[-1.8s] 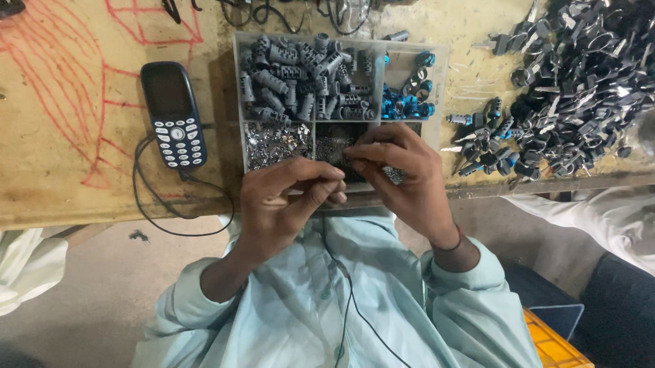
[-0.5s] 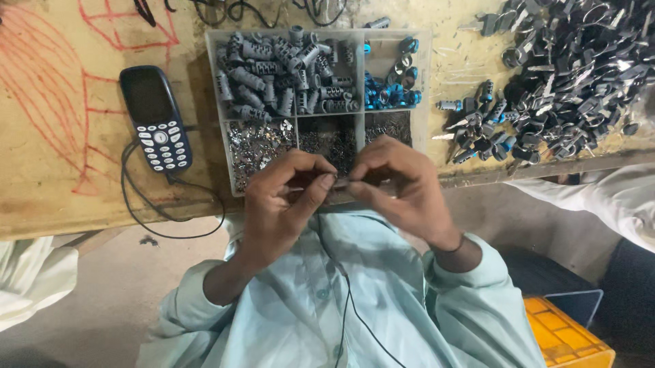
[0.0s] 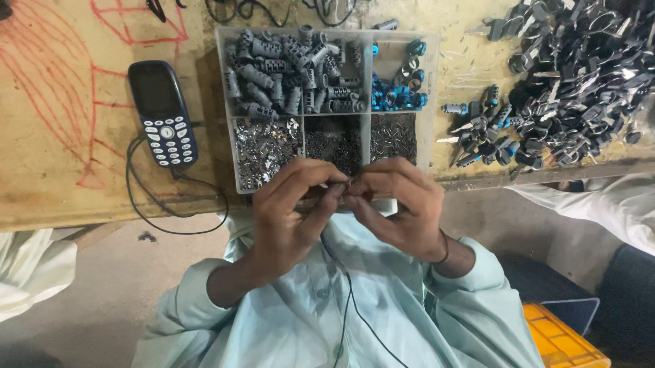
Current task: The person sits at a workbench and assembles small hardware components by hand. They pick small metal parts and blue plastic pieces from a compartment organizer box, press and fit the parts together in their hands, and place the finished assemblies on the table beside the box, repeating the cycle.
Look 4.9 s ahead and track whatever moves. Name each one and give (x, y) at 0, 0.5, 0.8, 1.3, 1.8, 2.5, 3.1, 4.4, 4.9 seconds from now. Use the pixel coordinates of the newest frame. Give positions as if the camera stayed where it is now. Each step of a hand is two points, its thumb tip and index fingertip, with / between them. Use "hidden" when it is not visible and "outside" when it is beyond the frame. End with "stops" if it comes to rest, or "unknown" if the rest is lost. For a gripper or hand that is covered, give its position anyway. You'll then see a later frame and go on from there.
grey lock cylinder: hidden hidden hidden hidden (334, 99) (330, 182) (339, 195) (349, 189) (349, 181)
small metal shutter piece: (346, 184) (341, 187) (336, 182) (327, 200) (294, 177) (322, 182) (329, 194) hidden hidden
left hand: (339, 188)/(338, 179) (332, 188)/(330, 179) (330, 184)/(330, 177) (318, 202)/(321, 192) (288, 179)/(291, 174) (316, 189)/(314, 186) (326, 203)/(318, 201) (337, 197)/(336, 184) (345, 189)/(344, 182)
right hand: (350, 196)/(358, 182) (346, 193)/(353, 181) (342, 187)/(350, 173) (338, 205)/(335, 182) (335, 98)/(336, 84) (347, 173)/(330, 161) (351, 187)/(338, 181) (364, 183)/(360, 162) (382, 63)/(390, 53)

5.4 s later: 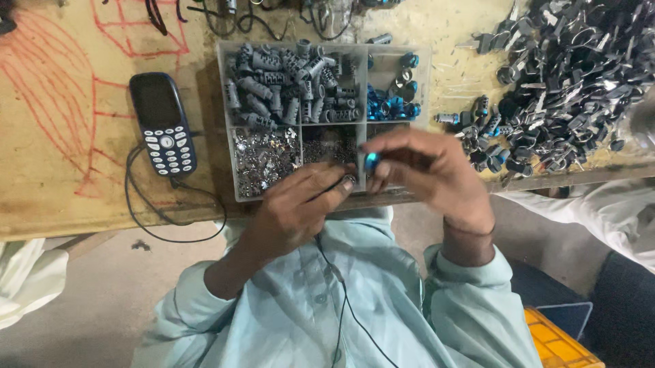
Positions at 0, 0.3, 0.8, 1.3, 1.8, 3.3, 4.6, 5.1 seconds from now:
bunch of keys with lock cylinders: (477, 133) (477, 133) (477, 133) (477, 133) (491, 142) (466, 143) (472, 128) (472, 128)
grey lock cylinder: (346, 181) (352, 188) (352, 195) (345, 198) (340, 202) hidden hidden hidden
blue lock cap: (372, 160) (365, 188) (361, 195) (355, 209) (353, 204) hidden hidden hidden
left hand: (335, 199)/(346, 185) (347, 209)/(348, 197) (345, 215)/(346, 207) (350, 213)/(364, 193) (345, 204)/(357, 191) (291, 181)/(286, 172) (331, 187)/(336, 176) (337, 191)/(336, 181)
right hand: (377, 168)/(365, 146) (373, 196)/(365, 180) (372, 200)/(360, 182) (359, 214)/(345, 169) (524, 153)/(541, 139) (500, 133)/(509, 101) (355, 185)/(349, 184) (354, 185)/(362, 162)

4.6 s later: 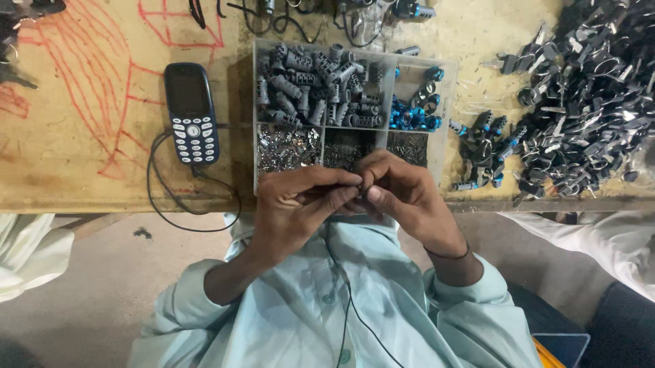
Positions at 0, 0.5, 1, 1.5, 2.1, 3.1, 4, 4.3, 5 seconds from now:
grey lock cylinder: hidden hidden hidden hidden hidden (369, 107) (369, 191) (368, 193) (362, 197)
small metal shutter piece: (361, 187) (362, 191) (354, 182) (379, 199) (376, 197) (342, 194) (360, 194) hidden hidden
left hand: (347, 191)/(353, 180) (353, 195)/(352, 185) (351, 182)/(351, 176) (369, 200)/(373, 194) (368, 201)/(368, 190) (337, 195)/(340, 193) (356, 201)/(352, 199) (357, 202)/(350, 198) (356, 201)/(357, 189)
right hand: (370, 191)/(364, 189) (370, 191)/(379, 169) (411, 165)/(416, 156) (385, 210)/(392, 198) (385, 207)/(389, 195) (377, 112)/(383, 97) (374, 189)/(366, 174) (381, 198)/(367, 182) (418, 107)/(413, 99)

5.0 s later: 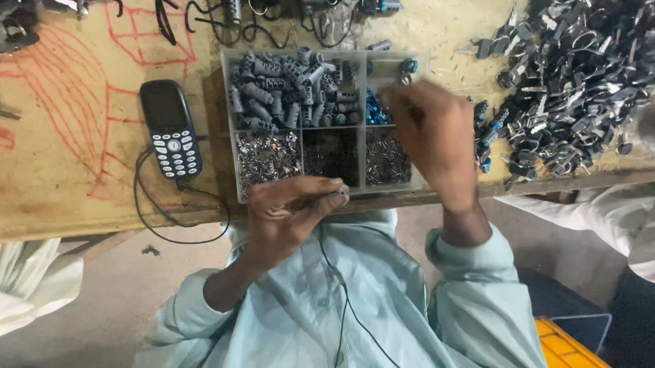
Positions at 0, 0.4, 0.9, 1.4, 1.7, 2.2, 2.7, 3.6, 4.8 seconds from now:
bunch of keys with lock cylinders: (487, 133) (487, 133) (487, 133) (478, 137) (500, 148) (424, 224) (497, 199) (468, 138) (468, 138)
grey lock cylinder: (342, 192) (337, 179) (345, 205) (343, 207) (352, 206) hidden hidden hidden hidden
blue lock cap: hidden (375, 122) (348, 208) (354, 209) (363, 208) (380, 213) hidden hidden hidden
left hand: (336, 197)/(336, 185) (333, 196)/(337, 181) (340, 223)/(339, 208) (351, 216)/(359, 198) (359, 214)/(366, 197) (367, 217)/(382, 197) (357, 219)/(355, 185) (274, 181)/(269, 172) (337, 195)/(344, 181)
right hand: (388, 97)/(383, 90) (385, 131)/(378, 116) (362, 209)/(362, 181) (462, 160)/(471, 140) (537, 154)/(529, 141) (421, 206)/(436, 193) (545, 166)/(570, 126) (330, 176)/(327, 160) (351, 187)/(346, 189)

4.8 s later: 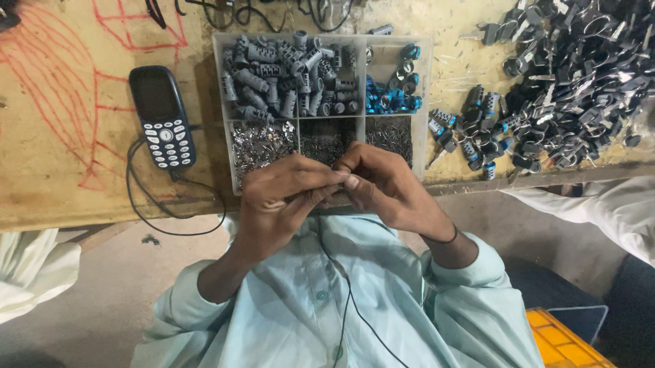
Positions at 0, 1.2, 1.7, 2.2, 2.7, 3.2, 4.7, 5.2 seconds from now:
grey lock cylinder: hidden hidden hidden hidden hidden (342, 151) (330, 175) (347, 184)
small metal shutter piece: (344, 183) (325, 179) (338, 177) (344, 185) (329, 181) (324, 180) hidden hidden
left hand: (333, 188)/(340, 174) (322, 180)/(322, 174) (330, 176)/(335, 171) (335, 189)/(338, 181) (323, 186)/(329, 181) (318, 183)/(321, 179) (324, 174)/(325, 165) (335, 203)/(350, 188)
right hand: (347, 180)/(342, 182) (388, 164)/(394, 152) (346, 185)/(353, 176) (351, 190)/(358, 179) (354, 117)/(355, 105) (355, 156)/(347, 141) (371, 62)/(377, 53) (371, 183)/(360, 175)

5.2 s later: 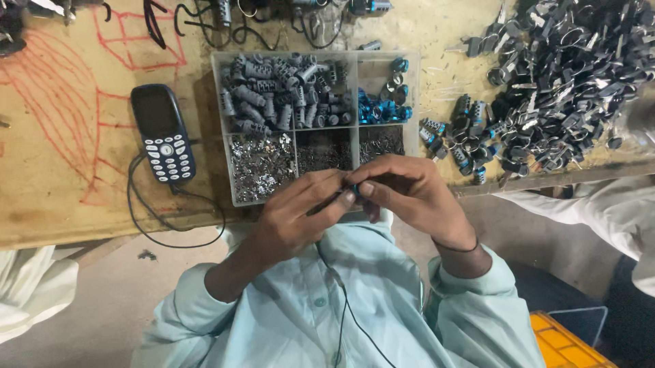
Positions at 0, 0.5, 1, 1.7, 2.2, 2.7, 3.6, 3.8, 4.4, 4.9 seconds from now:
bunch of keys with lock cylinders: (458, 137) (458, 137) (458, 137) (458, 137) (457, 133) (457, 167) (464, 135) stops
grey lock cylinder: (346, 191) (346, 198) (329, 188) (303, 173) (318, 189) hidden hidden hidden hidden hidden
blue lock cap: (356, 190) (356, 198) (339, 188) (314, 172) (329, 189) (373, 204) hidden hidden hidden hidden
left hand: (335, 209)/(348, 195) (341, 219)/(347, 205) (349, 220)/(359, 199) (310, 179)/(308, 160) (328, 194)/(331, 177) (366, 207)/(373, 190) (300, 179)/(296, 163) (278, 181)/(270, 179) (279, 185)/(278, 173) (324, 181)/(325, 169)
right hand: (369, 189)/(358, 182) (366, 198)/(356, 190) (357, 205)/(356, 182) (435, 99)/(437, 76) (448, 165)/(450, 148) (416, 213)/(417, 199) (512, 124)/(540, 89) (518, 121)/(507, 106) (341, 180)/(336, 163) (343, 172)/(332, 173)

